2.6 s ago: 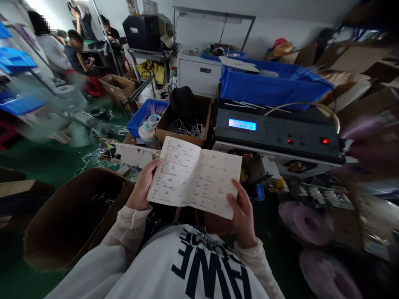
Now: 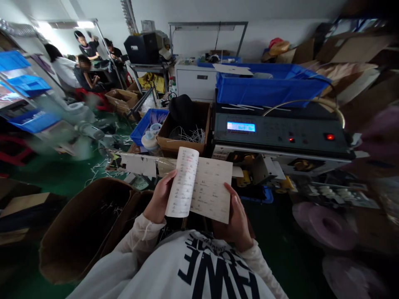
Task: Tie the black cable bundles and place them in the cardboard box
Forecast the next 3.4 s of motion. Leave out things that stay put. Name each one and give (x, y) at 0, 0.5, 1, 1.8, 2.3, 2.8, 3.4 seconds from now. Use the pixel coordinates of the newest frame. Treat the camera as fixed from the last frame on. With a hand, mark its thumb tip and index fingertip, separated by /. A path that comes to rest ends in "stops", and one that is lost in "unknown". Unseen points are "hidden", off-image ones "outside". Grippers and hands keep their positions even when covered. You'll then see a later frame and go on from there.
white notebook with handwritten notes: (195, 184) (196, 185) (198, 187) (192, 184) (195, 183) (200, 183) (204, 186)
left hand: (178, 171)/(184, 172) (179, 172)/(185, 174) (182, 174)/(190, 175) (167, 168)/(170, 169) (163, 169)/(167, 168) (166, 169)/(172, 168) (172, 171)/(176, 170)

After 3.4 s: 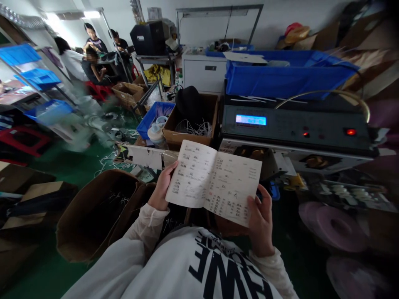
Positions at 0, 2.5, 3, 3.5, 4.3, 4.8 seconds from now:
white notebook with handwritten notes: (210, 179) (203, 178) stops
left hand: (178, 163)/(182, 163) (172, 160)/(174, 162) (170, 160)/(172, 161) (169, 160)/(170, 162) stops
right hand: (251, 197)/(257, 187) (242, 194)/(241, 191) (244, 195)/(254, 182) (244, 196)/(252, 182) stops

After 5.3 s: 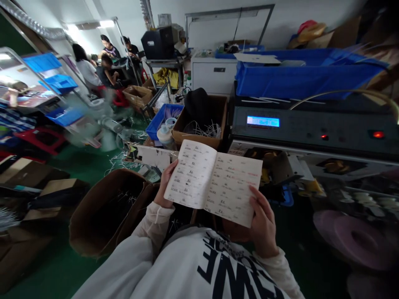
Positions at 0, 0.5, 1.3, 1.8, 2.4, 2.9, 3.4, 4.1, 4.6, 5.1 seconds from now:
left hand: (178, 160)/(180, 162) (177, 163)/(177, 163) (177, 164)/(180, 163) (180, 166)/(180, 164) (193, 168)/(200, 171) (189, 165)/(194, 166) (186, 162)/(193, 163) (179, 158)/(184, 158) stops

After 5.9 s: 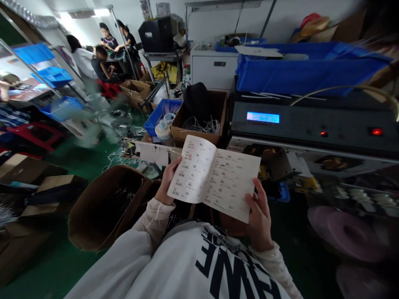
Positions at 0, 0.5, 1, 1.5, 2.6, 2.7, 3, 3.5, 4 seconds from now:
left hand: (182, 157)/(185, 158) (194, 165)/(203, 169) (189, 164)/(193, 166) (178, 160)/(183, 160) stops

